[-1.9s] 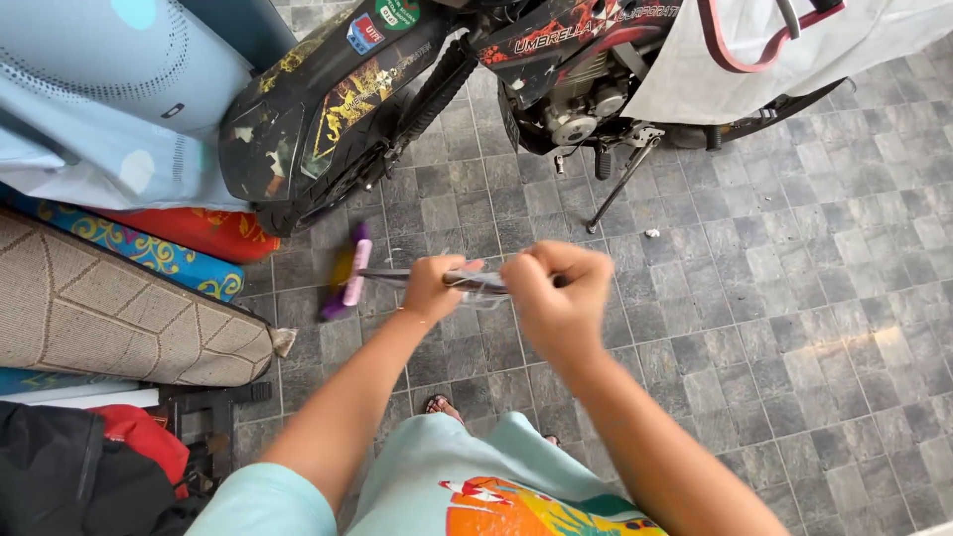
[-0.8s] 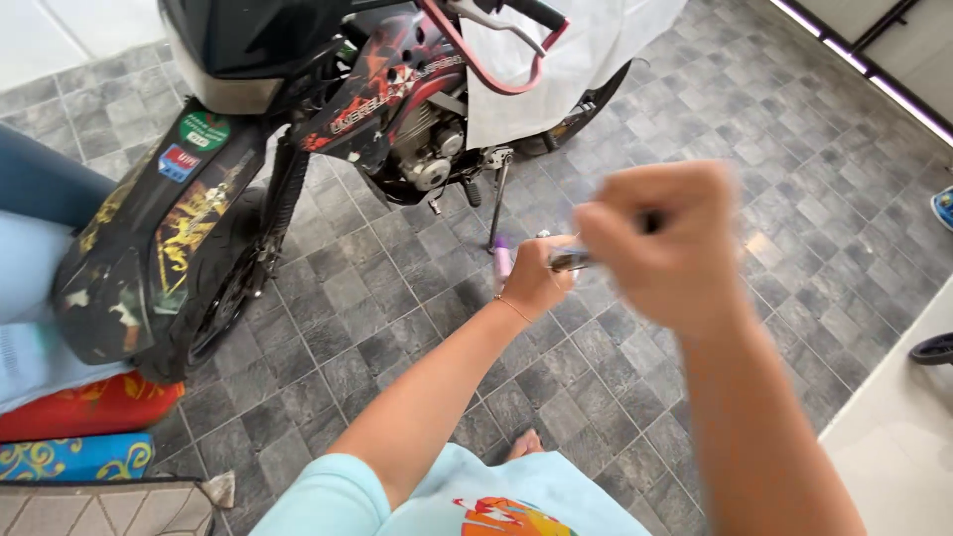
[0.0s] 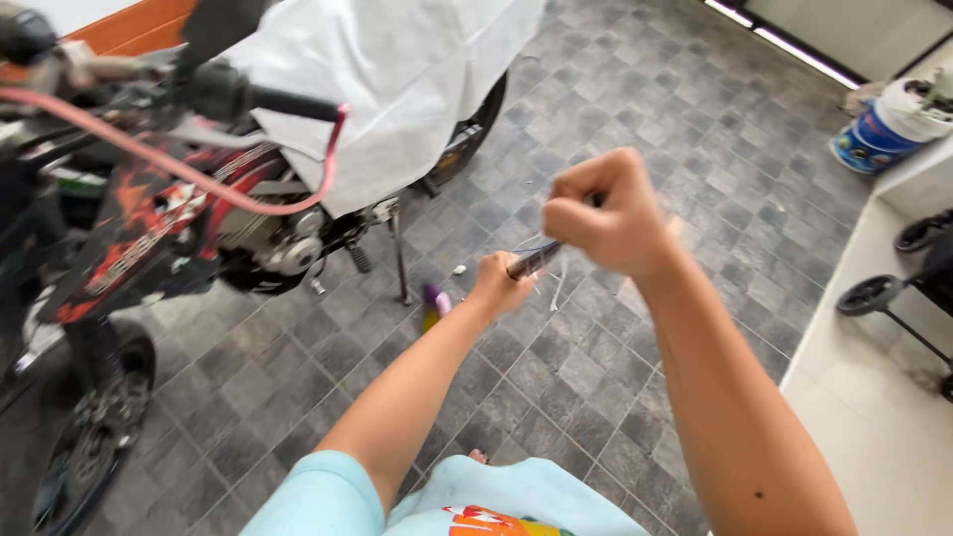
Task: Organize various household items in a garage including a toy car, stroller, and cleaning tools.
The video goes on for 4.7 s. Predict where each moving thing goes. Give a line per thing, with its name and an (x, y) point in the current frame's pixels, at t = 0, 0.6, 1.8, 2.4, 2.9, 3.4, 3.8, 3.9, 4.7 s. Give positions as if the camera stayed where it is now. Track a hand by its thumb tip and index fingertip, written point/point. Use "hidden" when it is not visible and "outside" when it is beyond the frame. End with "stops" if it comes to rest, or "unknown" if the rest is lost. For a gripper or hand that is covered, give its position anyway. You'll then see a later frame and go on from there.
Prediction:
purple and pink broom with metal handle: (524, 266) (578, 222) (842, 349) outside (924, 162) outside outside outside outside
left hand: (542, 276)/(522, 285) (586, 236)/(575, 247) (785, 398)/(778, 398) (930, 311)/(879, 298) (860, 216)/(859, 218) outside outside (947, 202)/(951, 205) outside
right hand: (557, 208)/(589, 232) (620, 173)/(656, 173) outside outside outside outside outside outside outside

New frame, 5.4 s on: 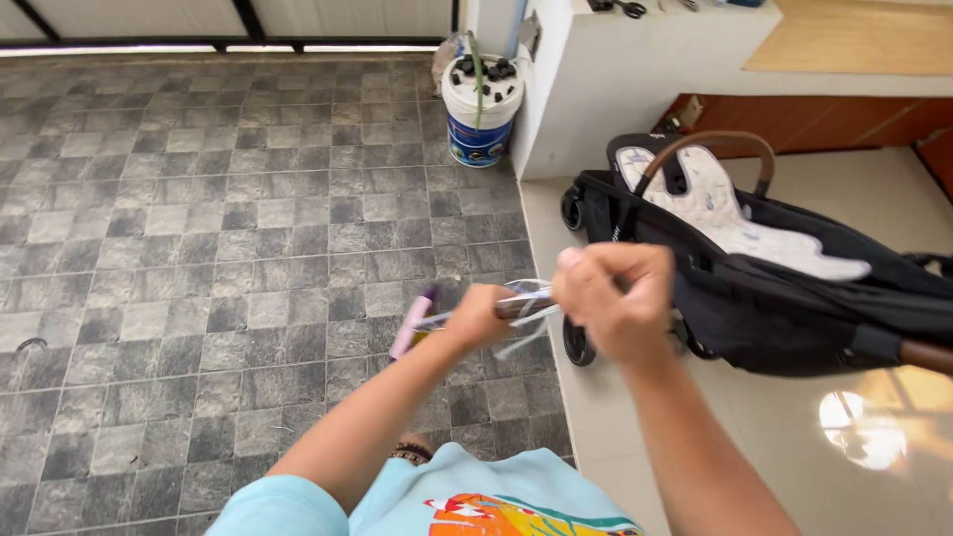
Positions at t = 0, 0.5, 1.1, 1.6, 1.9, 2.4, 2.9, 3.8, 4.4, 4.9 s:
purple and pink broom with metal handle: (509, 308) (548, 140) outside outside outside outside outside (137, 214) (19, 395) outside
left hand: (510, 320)/(520, 309) (563, 185)/(561, 183) (496, 52)/(487, 55) (513, 1)/outside (504, 2)/(490, 22) outside/(473, 8) (310, 37)/(307, 35) (157, 243)/(168, 248) (17, 338)/(32, 349) outside
right hand: (573, 253)/(583, 306) (554, 1)/(575, 49) outside outside outside outside outside outside/(44, 94) outside outside

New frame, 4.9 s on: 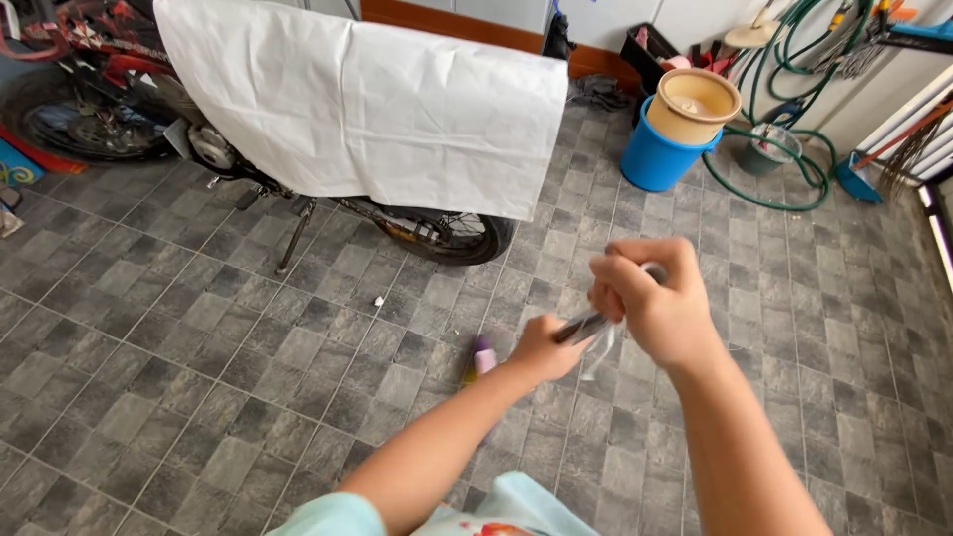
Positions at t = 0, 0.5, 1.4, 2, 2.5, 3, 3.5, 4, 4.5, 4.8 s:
purple and pink broom with metal handle: (569, 331) (435, 276) (620, 253) (602, 293) (693, 234) (529, 247) (679, 203) (719, 235) (791, 202) (791, 233)
left hand: (596, 337)/(577, 345) (442, 290)/(437, 298) (631, 287)/(625, 286) (595, 318)/(586, 320) (690, 263)/(681, 259) (521, 272)/(516, 271) (679, 242)/(673, 240) (700, 272)/(692, 274) (782, 243)/(765, 249) (785, 282)/(768, 287)
right hand: (600, 266)/(602, 303) (504, 220)/(491, 244) (681, 184)/(681, 218) (686, 233)/(691, 256) (794, 168)/(823, 203) (586, 213)/(588, 233) (750, 143)/(772, 161) (824, 167)/(841, 185) (952, 125)/outside (878, 157)/(904, 176)

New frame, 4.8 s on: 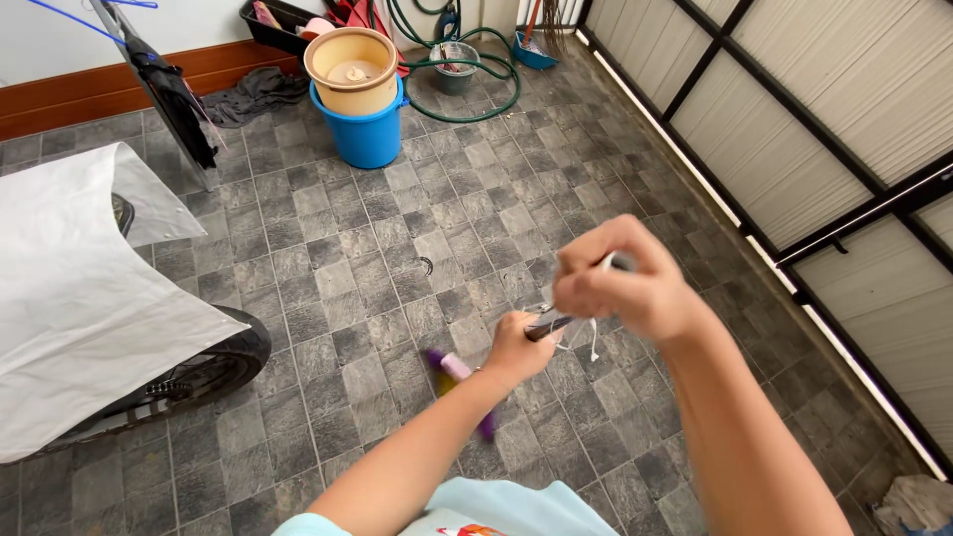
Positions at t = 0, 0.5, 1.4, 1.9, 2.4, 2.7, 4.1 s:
purple and pink broom with metal handle: (539, 328) (483, 173) (375, 15) outside outside outside outside
left hand: (561, 330)/(550, 338) (491, 205)/(484, 207) (398, 65)/(391, 68) outside outside outside outside
right hand: (579, 289)/(621, 297) (579, 66)/(596, 102) outside outside outside outside outside

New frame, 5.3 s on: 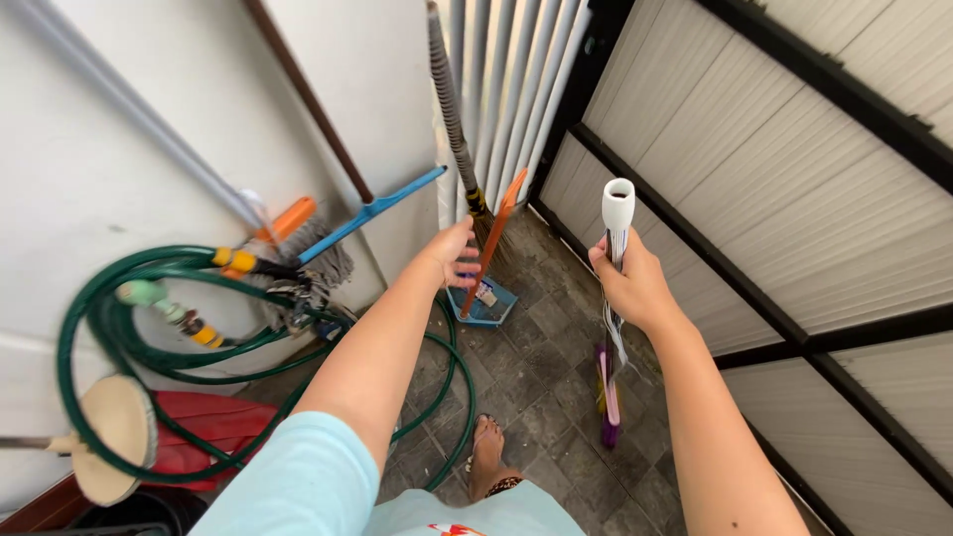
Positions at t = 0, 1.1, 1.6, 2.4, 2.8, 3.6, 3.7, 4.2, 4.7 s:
purple and pink broom with metal handle: (612, 320) (602, 308) (656, 423) outside outside outside outside outside outside
blue dustpan with orange handle: (479, 295) (462, 303) (455, 348) (538, 353) (561, 353) (544, 349) (534, 356) (521, 445) (471, 495)
left hand: (471, 221)/(474, 237) (480, 233)/(489, 235) (433, 347)/(441, 365) (461, 464)/(462, 476) (508, 489)/(515, 493) outside outside outside outside
right hand: (591, 251)/(602, 249) (584, 283)/(599, 290) (686, 400)/(659, 413) outside outside outside outside outside outside

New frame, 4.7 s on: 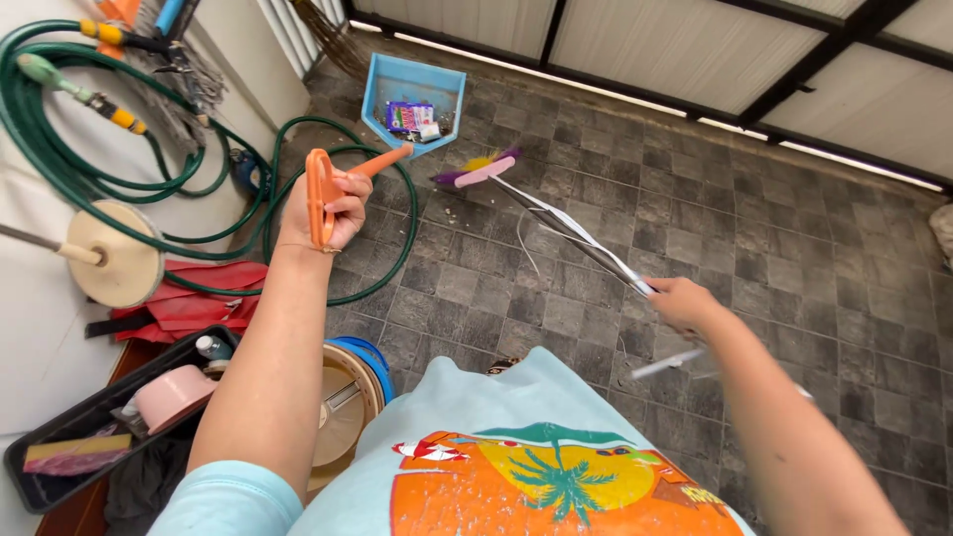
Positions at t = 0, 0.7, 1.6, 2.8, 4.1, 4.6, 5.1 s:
purple and pink broom with metal handle: (603, 256) (656, 333) (843, 476) (735, 468) outside outside outside
blue dustpan with orange handle: (411, 116) (452, 177) (675, 313) (638, 339) (663, 401) (618, 473) (587, 505)
left hand: (338, 166)/(357, 168) (363, 253)/(388, 246) (576, 339)/(598, 334) (568, 348)/(584, 357) (599, 381)/(599, 397) (576, 455)/(585, 466) (570, 496)/(565, 506)
right hand: (656, 301)/(641, 281) (727, 378)/(701, 350) (901, 532)/(886, 474) (768, 495)/(772, 486) outside outside outside

